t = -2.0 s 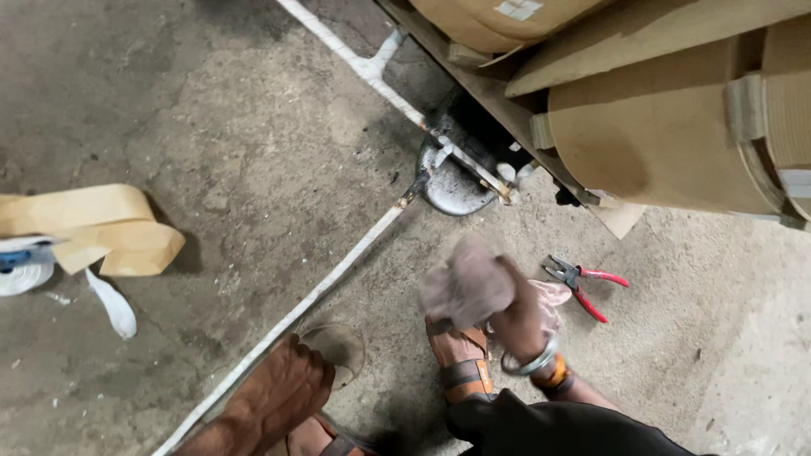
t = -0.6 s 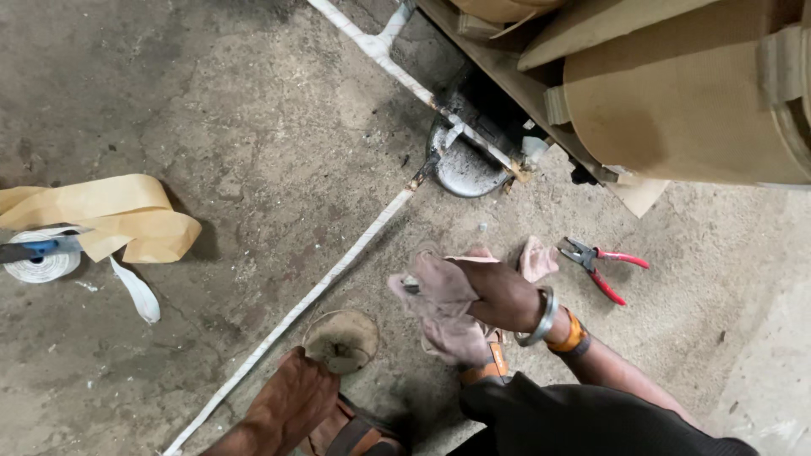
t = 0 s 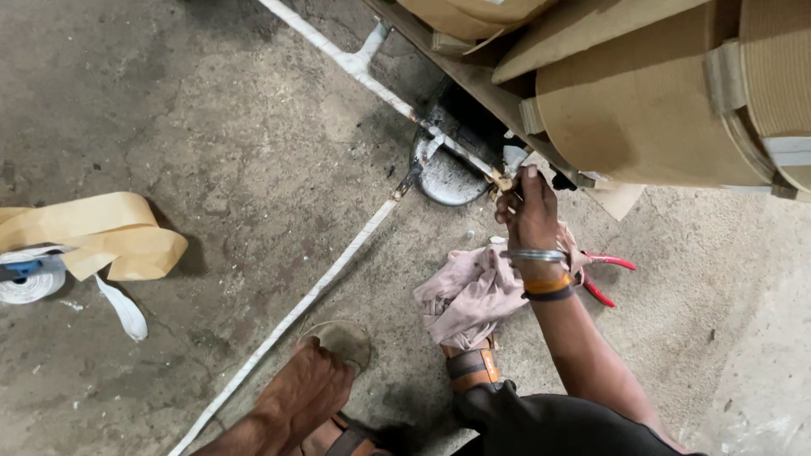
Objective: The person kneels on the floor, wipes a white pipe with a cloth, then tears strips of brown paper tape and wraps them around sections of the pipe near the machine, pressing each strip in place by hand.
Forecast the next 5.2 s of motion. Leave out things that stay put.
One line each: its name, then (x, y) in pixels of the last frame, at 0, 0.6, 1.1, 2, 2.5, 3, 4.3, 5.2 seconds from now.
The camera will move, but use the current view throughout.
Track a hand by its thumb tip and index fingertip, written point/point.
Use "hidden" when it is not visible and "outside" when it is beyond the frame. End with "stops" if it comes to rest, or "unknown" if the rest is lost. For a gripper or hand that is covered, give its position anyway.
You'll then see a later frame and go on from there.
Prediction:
pink cloth rag: (475, 291) (475, 291) (485, 288) (446, 157) (391, 137) (403, 257) (398, 191) (406, 183)
left hand: (323, 394)/(319, 379) (291, 409)/(320, 379) (300, 412)/(324, 380) (296, 405)/(297, 387) (304, 395)/(311, 377) (305, 392)/(315, 374) (297, 377)/(296, 366) (305, 318)/(295, 327)
right hand: (528, 177)/(515, 181) (517, 183)/(504, 186) (524, 232)/(517, 236) (451, 182)/(437, 148) (418, 157)/(425, 92) (447, 244)/(432, 223) (445, 194)/(443, 160) (439, 167)/(420, 155)

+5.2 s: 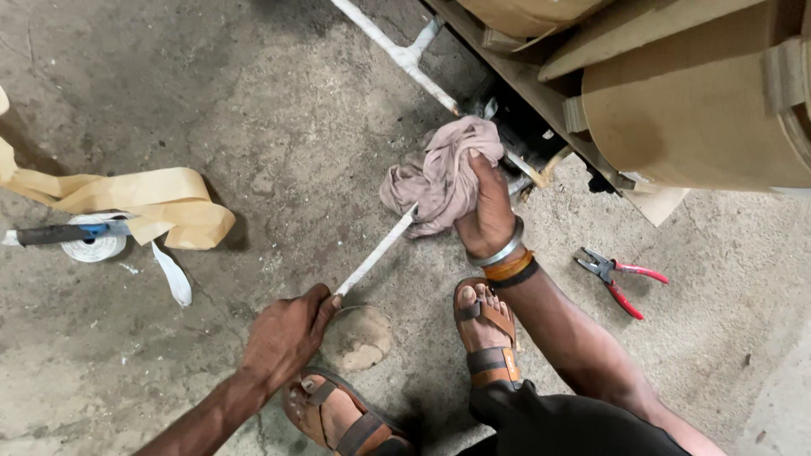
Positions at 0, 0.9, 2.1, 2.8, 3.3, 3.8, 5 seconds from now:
pink cloth rag: (444, 175) (448, 194) (539, 257) (562, 287) (581, 282) stops
long brown paper tape strip: (101, 195) (101, 195) (101, 195) (101, 195) (72, 126) (75, 109) (170, 134)
small scorched paper scrap: hidden hidden (482, 233) hidden hidden hidden (420, 214)
left hand: (336, 300)/(324, 309) (341, 303)/(329, 310) (341, 301)/(329, 310) (151, 213)/(135, 186) (239, 181)/(232, 155) (254, 176)/(246, 159) (386, 335)/(388, 324)
right hand: (475, 163)/(457, 150) (476, 195)/(470, 190) (496, 236)/(486, 232) (549, 272)/(545, 251) (393, 248)/(374, 217) (373, 270)/(353, 236) (416, 335)/(420, 319)

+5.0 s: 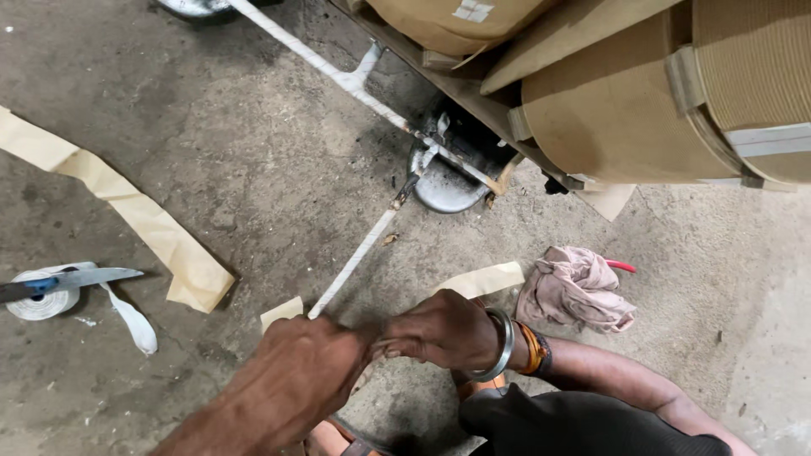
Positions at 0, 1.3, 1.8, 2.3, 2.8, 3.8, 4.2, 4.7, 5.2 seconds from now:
torn brown paper tape strip: (475, 282) (444, 303) (346, 279) (355, 262) (363, 267) (324, 330) (318, 283) (308, 286) (301, 285)
curled brown paper tape offcut: (281, 314) (293, 356) (290, 406) stops
left hand: (363, 368)/(365, 357) (419, 333)/(395, 308) (191, 289)/(192, 292) (175, 294)/(175, 295) (139, 314)/(153, 295) (309, 305)/(299, 253) (320, 283)/(338, 301) (311, 283)/(334, 292) (283, 304)/(315, 321)
right hand: (395, 364)/(399, 347) (421, 336)/(413, 272) (507, 283)/(501, 280) (523, 232)/(516, 227) (555, 235)/(545, 228) (382, 269)/(383, 246) (338, 255)/(338, 233) (316, 255)/(314, 263) (332, 233)/(321, 227)

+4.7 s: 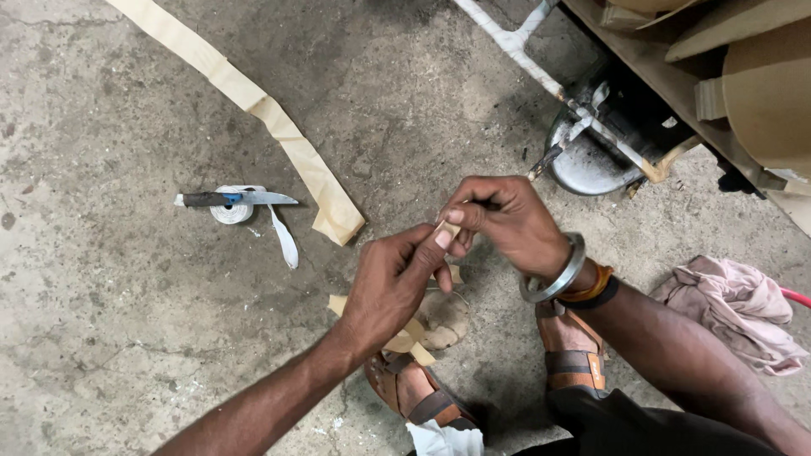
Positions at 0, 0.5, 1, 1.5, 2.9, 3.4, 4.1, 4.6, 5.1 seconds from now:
torn brown paper tape strip: (437, 241) (432, 238) (445, 221) (438, 222) (525, 208) (730, 419) outside outside outside
left hand: (444, 238)/(459, 252) (416, 253)/(437, 275) (420, 250)/(441, 275) (418, 257)/(441, 277) (368, 330)/(391, 323) (531, 397)/(498, 391) (499, 426)/(495, 412) (518, 403)/(504, 391) (436, 385)/(422, 375)
right hand: (450, 213)/(445, 221) (468, 195)/(458, 187) (493, 178)/(459, 165) (573, 88)/(524, 92) (651, 92)/(617, 122) unknown

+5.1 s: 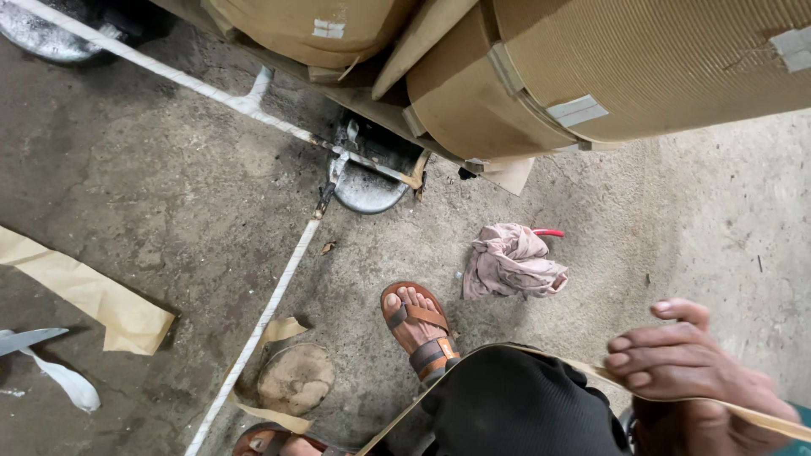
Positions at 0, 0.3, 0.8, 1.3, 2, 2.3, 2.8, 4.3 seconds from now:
torn brown paper tape strip: (558, 358) (527, 341) (374, 335) (326, 259) (404, 299) (400, 281) (382, 280) (381, 284)
left hand: (320, 443)/(302, 441) (314, 439)/(304, 426) (315, 365)/(308, 331) (264, 186)/(264, 199) (409, 229)/(403, 227) (365, 181)/(360, 166) (396, 204)/(386, 176) (393, 188)/(391, 170)
right hand: (687, 378)/(646, 370) (573, 347)/(537, 337) (378, 300)/(369, 308) (384, 332)/(372, 339) (410, 256)/(399, 244) (396, 213)/(385, 214) (399, 194)/(391, 186) (394, 190)/(387, 179)

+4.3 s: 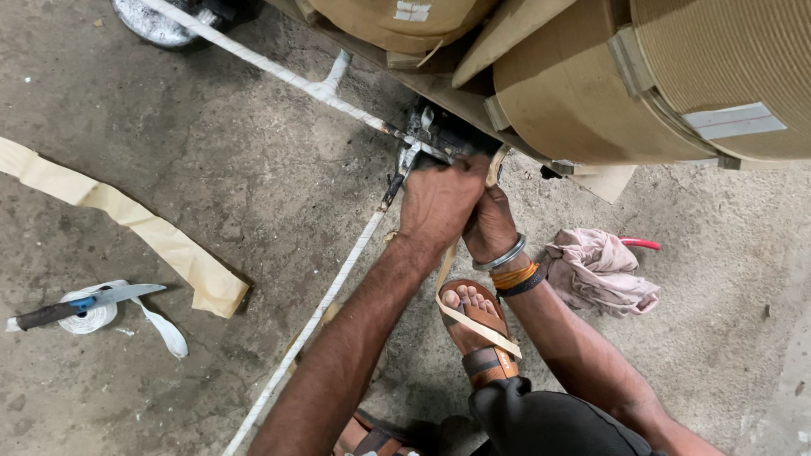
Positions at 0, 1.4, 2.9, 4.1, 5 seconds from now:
torn brown paper tape strip: (444, 279) (482, 307) (465, 267) (504, 219) (491, 206)
left hand: (467, 179)/(468, 159) (476, 171)/(471, 174) (479, 173)/(485, 184) (474, 162)/(481, 168) (467, 196)/(462, 174)
right hand: (468, 181)/(461, 168) (473, 198)/(464, 204) (485, 185)/(481, 172) (482, 178)/(486, 160) (494, 167)/(482, 154)

